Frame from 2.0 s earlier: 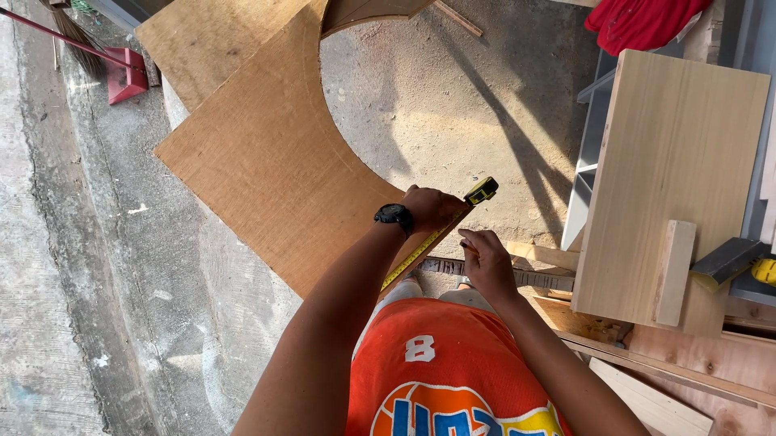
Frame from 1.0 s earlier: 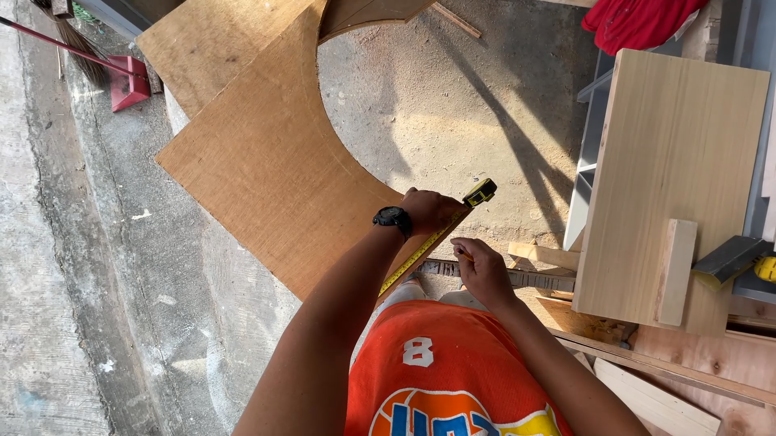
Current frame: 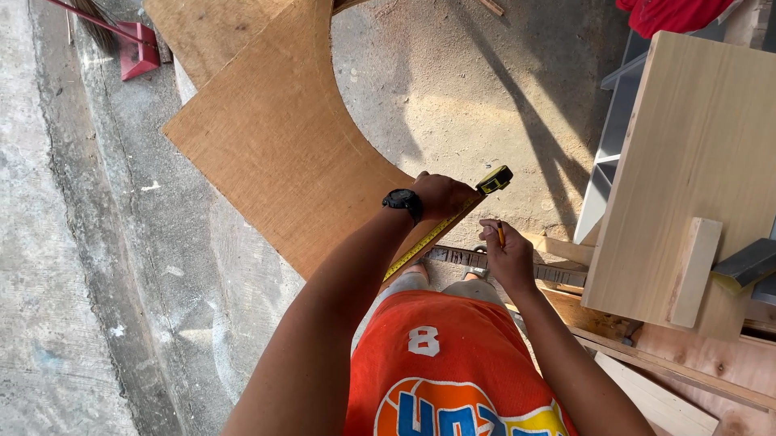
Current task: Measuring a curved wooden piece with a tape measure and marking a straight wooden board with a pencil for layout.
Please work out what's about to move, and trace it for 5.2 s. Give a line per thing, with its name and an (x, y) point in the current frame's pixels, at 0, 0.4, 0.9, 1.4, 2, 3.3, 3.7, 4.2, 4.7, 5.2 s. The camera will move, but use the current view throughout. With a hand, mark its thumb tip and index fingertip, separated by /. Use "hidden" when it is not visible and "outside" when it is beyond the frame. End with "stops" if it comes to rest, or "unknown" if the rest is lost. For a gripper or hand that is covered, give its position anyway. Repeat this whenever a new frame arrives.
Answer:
orange pencil: (501, 235) (495, 238) (530, 210) (519, 182) (516, 182) (478, 239) stops
right hand: (490, 228)/(483, 225) (485, 231)/(475, 230) (517, 203)/(510, 198) (496, 184)/(512, 161) (496, 185)/(511, 163) (459, 234)/(458, 231) stops

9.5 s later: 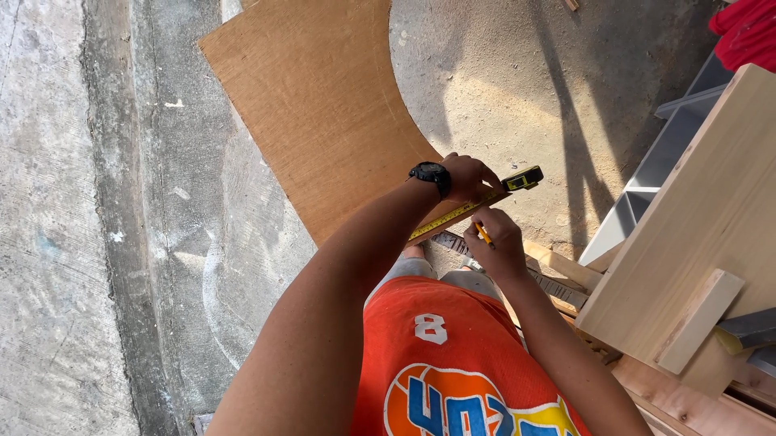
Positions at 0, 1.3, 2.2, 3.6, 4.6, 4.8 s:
yellow and black tape measure: (523, 179) (522, 179) (521, 179) (480, 190) (281, 155) (276, 123)
orange pencil: (484, 234) (497, 233) (489, 231) (501, 198) (304, 171) (309, 140)
left hand: (491, 195)/(503, 192) (495, 192)/(504, 194) (490, 190)/(503, 193) (385, 246)/(366, 252) (180, 196)/(180, 199) (162, 149)/(156, 153)
right hand: (478, 225)/(478, 224) (470, 221)/(470, 217) (466, 220)/(466, 216) (492, 185)/(488, 176) (298, 156)/(308, 158) (305, 122)/(312, 128)

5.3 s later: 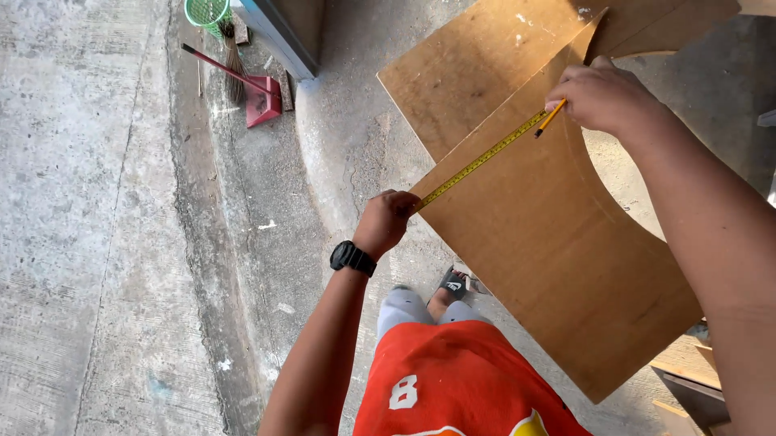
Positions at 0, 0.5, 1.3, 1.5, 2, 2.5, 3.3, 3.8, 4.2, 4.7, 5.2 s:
yellow and black tape measure: (533, 121) (530, 108) (543, 75) (545, 67) (476, 124) (416, 188) (483, 179) (482, 171) (478, 159) (480, 154) (498, 139)
orange pencil: (550, 117) (546, 113) (538, 83) (539, 74) (470, 139) (407, 197) (507, 157) (507, 153) (489, 146) (483, 145) (491, 135)
left hand: (412, 206)/(420, 204) (402, 205)/(401, 195) (406, 204)/(401, 207) (437, 170)/(431, 158) (447, 151)/(445, 141) (409, 204)/(404, 202) (417, 210)/(403, 209) (413, 201)/(406, 210) (387, 205)/(392, 203) (413, 215)/(407, 206) (410, 210)/(407, 209)
right hand: (579, 101)/(547, 112) (572, 92)/(544, 105) (563, 71)/(558, 76) (568, 62)/(564, 65) (493, 129)/(488, 131) (435, 182)/(424, 182) (531, 141)/(518, 150) (527, 144)/(516, 147) (514, 133)/(506, 140) (507, 131)/(502, 140) (517, 124)/(511, 130)

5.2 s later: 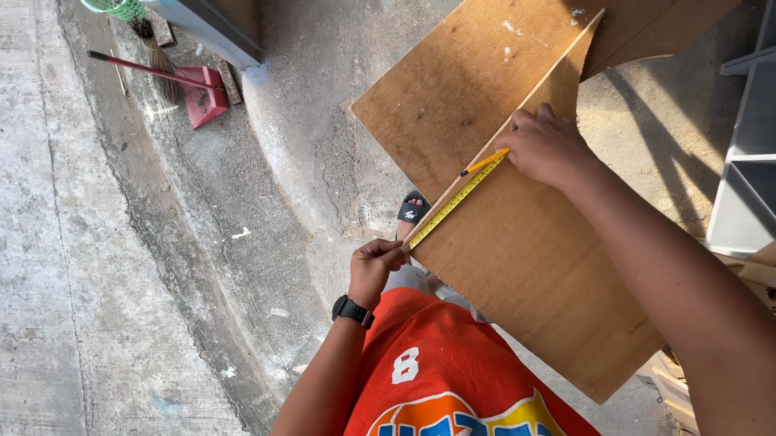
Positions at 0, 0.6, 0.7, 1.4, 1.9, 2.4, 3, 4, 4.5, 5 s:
yellow and black tape measure: (493, 166) (542, 90) (542, 86) (546, 82) (583, 66) (581, 70) (574, 65) stops
orange pencil: (485, 162) (526, 85) (524, 85) (528, 70) (662, 50) (578, 165) (544, 175) (555, 177) (540, 157) (541, 157)
left hand: (408, 248)/(403, 245) (403, 246)/(398, 248) (403, 244)/(397, 244) (521, 112)/(538, 97) (529, 101)/(530, 99) (529, 97)/(550, 89) (530, 105)/(551, 86) (527, 106)/(547, 90) stops
right hand: (513, 151)/(506, 156) (556, 72)/(556, 73) (567, 70)/(555, 69) (553, 66)/(551, 71) (651, 77)/(650, 58) (570, 177)/(573, 150) (557, 161)/(563, 146) (542, 158)/(537, 150) (528, 144)/(526, 134) (529, 142)/(526, 134)

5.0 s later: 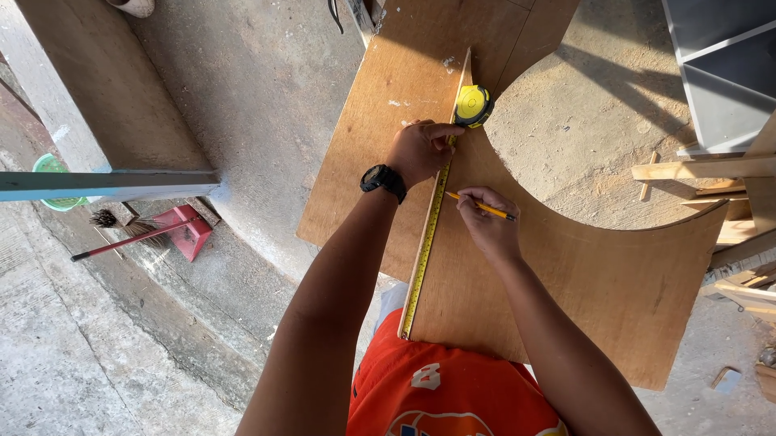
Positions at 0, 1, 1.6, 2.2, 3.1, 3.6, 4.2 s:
yellow and black tape measure: (473, 105) (473, 107) (472, 106) (470, 104) (497, 146) (736, 278) outside
orange pencil: (483, 207) (473, 211) (479, 209) (478, 205) (558, 216) (764, 302) outside
left hand: (450, 152)/(461, 131) (449, 151)/(460, 132) (449, 151)/(460, 131) (448, 150)/(459, 129) (471, 173)/(489, 157) (701, 293)/(733, 290) outside
right hand: (464, 198)/(459, 191) (458, 200)/(455, 192) (465, 199)/(458, 193) (462, 197)/(456, 190) (542, 192)/(550, 174) (737, 278)/(736, 244) outside

